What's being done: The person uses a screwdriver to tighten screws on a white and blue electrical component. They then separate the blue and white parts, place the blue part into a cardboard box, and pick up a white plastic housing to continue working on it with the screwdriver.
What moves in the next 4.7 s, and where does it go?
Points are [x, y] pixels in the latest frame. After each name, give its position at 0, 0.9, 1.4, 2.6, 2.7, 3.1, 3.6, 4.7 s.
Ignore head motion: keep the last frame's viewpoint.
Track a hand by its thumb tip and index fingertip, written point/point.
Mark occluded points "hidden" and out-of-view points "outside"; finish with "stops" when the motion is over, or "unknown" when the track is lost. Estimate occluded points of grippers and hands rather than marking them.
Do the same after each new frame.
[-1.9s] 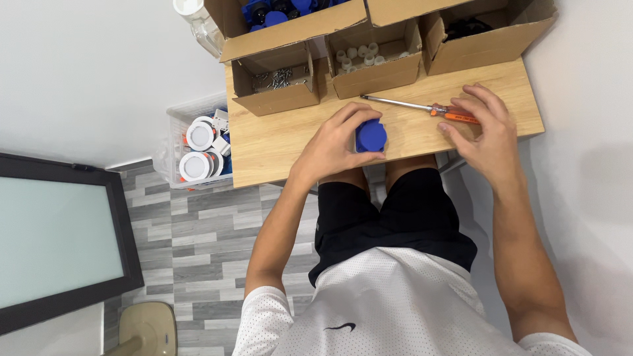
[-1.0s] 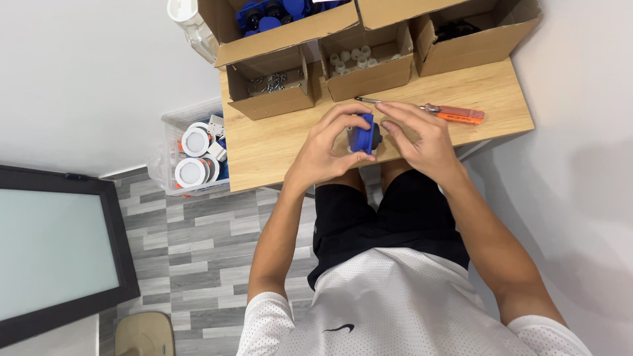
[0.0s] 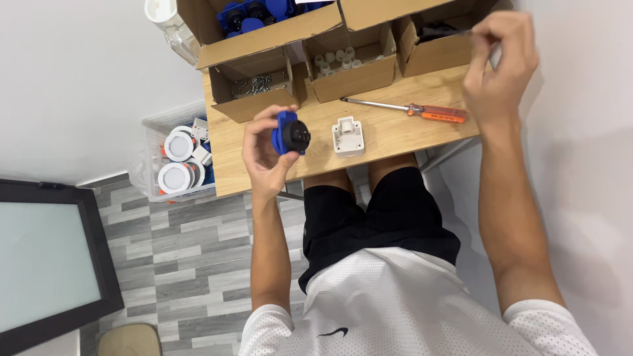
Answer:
blue and black socket: [291, 134] [309, 160] [323, 157] [347, 143] [347, 144] [338, 141] [348, 145] [347, 141]
orange-handled screwdriver: [408, 108] [394, 111] [388, 177] [378, 181] stops
left hand: [297, 159]/[282, 131] [290, 158]/[314, 147] [298, 146]/[335, 143] [334, 126]/[359, 133] [335, 126]/[360, 134] [324, 125]/[349, 130] [333, 129]/[361, 135] [332, 124]/[360, 130]
right hand: [490, 40]/[480, 41] [405, 117]/[401, 114] [399, 191]/[389, 168] [389, 195]/[377, 174] stops

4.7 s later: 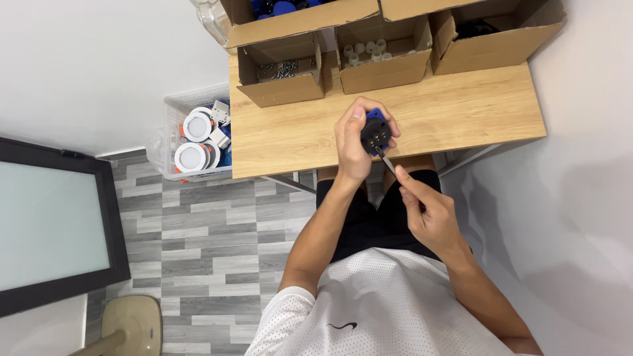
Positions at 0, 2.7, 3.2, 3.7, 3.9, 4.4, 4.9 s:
blue and black socket: [375, 133] [346, 134] [353, 119] [355, 112] [365, 109] [367, 97] [364, 89]
orange-handled screwdriver: [399, 177] hidden hidden hidden [459, 91] [447, 111] [440, 103]
left hand: [361, 114]/[389, 122] [322, 131]/[349, 117] [335, 131]/[357, 89] [350, 143]/[356, 88] [366, 143]/[361, 65] [336, 100]/[373, 71] [331, 80]/[380, 65]

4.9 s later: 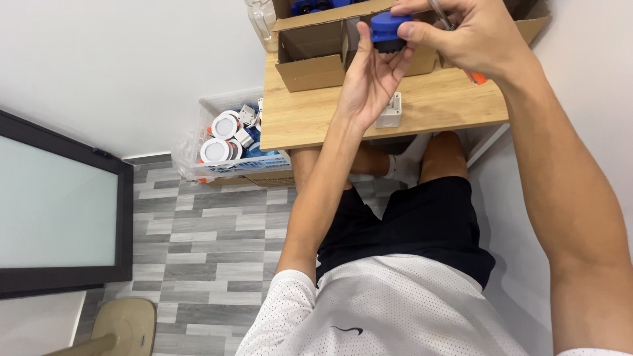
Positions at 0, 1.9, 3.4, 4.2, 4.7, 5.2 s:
blue and black socket: [390, 32] outside outside outside outside hidden
orange-handled screwdriver: [450, 27] hidden outside outside outside [391, 86]
left hand: [363, 30]/[402, 25] outside outside outside outside outside

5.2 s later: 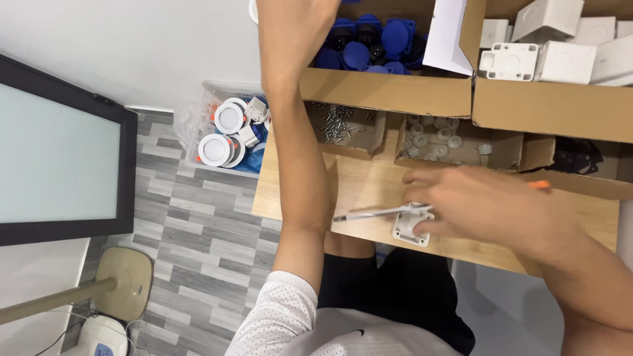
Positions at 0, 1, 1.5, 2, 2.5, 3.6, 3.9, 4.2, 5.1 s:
white plastic housing: [412, 225] [508, 101] [573, 54] [544, 44] [547, 38] [560, 23] [537, 21] [535, 27] [530, 67]
orange-handled screwdriver: [425, 207] [593, 133] [608, 138] [621, 142] outside outside outside outside outside
left hand: outside [489, 32]/[475, 39] [560, 80]/[565, 19] [515, 82]/[525, 9] [522, 87]/outside [561, 99]/outside [558, 101]/outside [547, 112]/outside [551, 76]/[612, 35]
right hand: [417, 242]/[411, 217] [518, 159]/[530, 69] unknown

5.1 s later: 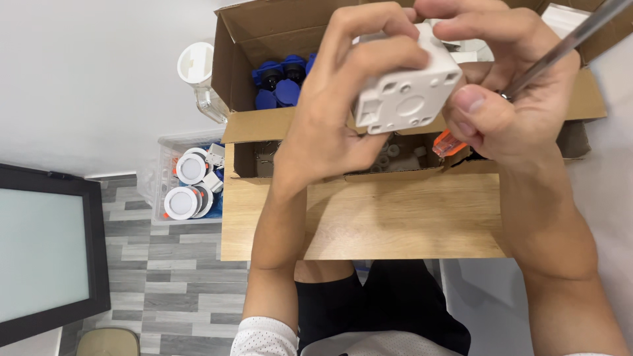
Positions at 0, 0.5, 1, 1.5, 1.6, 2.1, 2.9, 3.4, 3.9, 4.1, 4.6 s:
white plastic housing: [405, 87] [420, 98] [422, 102] [421, 104] [421, 104] [420, 105] [416, 102] [416, 101] [414, 100] stops
orange-handled screwdriver: [510, 93] [496, 99] [496, 95] [501, 94] [500, 94] [497, 92] [491, 88] [488, 89] [486, 89] [480, 87] [477, 86]
left hand: [406, 97]/[425, 64] [426, 101]/[454, 77] [430, 109]/[457, 85] [417, 118]/[454, 88] [418, 115]/[455, 87] [413, 123]/[453, 87] [409, 122]/[447, 81] [410, 124]/[445, 83] [404, 125]/[443, 80] stops
right hand: [460, 90]/[448, 43] [441, 108]/[442, 58] [441, 108]/[437, 69] [442, 107]/[437, 72] [441, 107]/[436, 73] [438, 106]/[433, 76] [436, 101]/[433, 77] [436, 101]/[430, 79] [433, 103]/[430, 74] stops

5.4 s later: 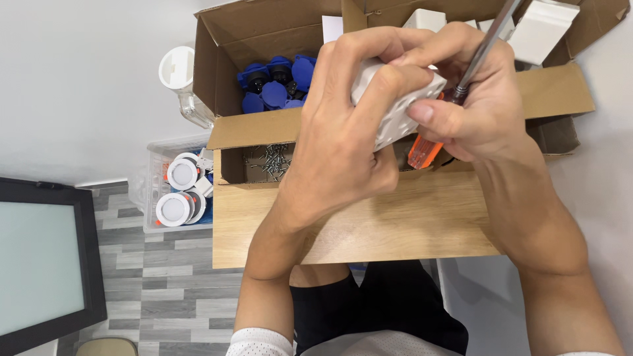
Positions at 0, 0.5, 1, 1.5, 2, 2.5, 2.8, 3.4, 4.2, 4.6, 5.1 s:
white plastic housing: [396, 103] [396, 104] [394, 106] [393, 103] [392, 105] [393, 106] [388, 113] [380, 109] stops
orange-handled screwdriver: [463, 88] [462, 88] [463, 90] [461, 87] [464, 90] [464, 90] [467, 106] [458, 122] [453, 118] stops
left hand: [386, 127]/[425, 81] [388, 123]/[422, 84] [390, 130]/[423, 86] [380, 132]/[420, 82] [391, 124]/[421, 81] [388, 130]/[421, 83] [380, 135]/[405, 80] [383, 123]/[383, 76] stops
right hand: [418, 114]/[412, 77] [417, 112]/[413, 80] [418, 113]/[410, 81] [415, 106]/[408, 76] [416, 108]/[406, 77] [417, 106]/[406, 79] [413, 143]/[390, 55] [404, 147]/[404, 39] [401, 143]/[392, 53] [398, 142]/[391, 56] [398, 142]/[389, 58]

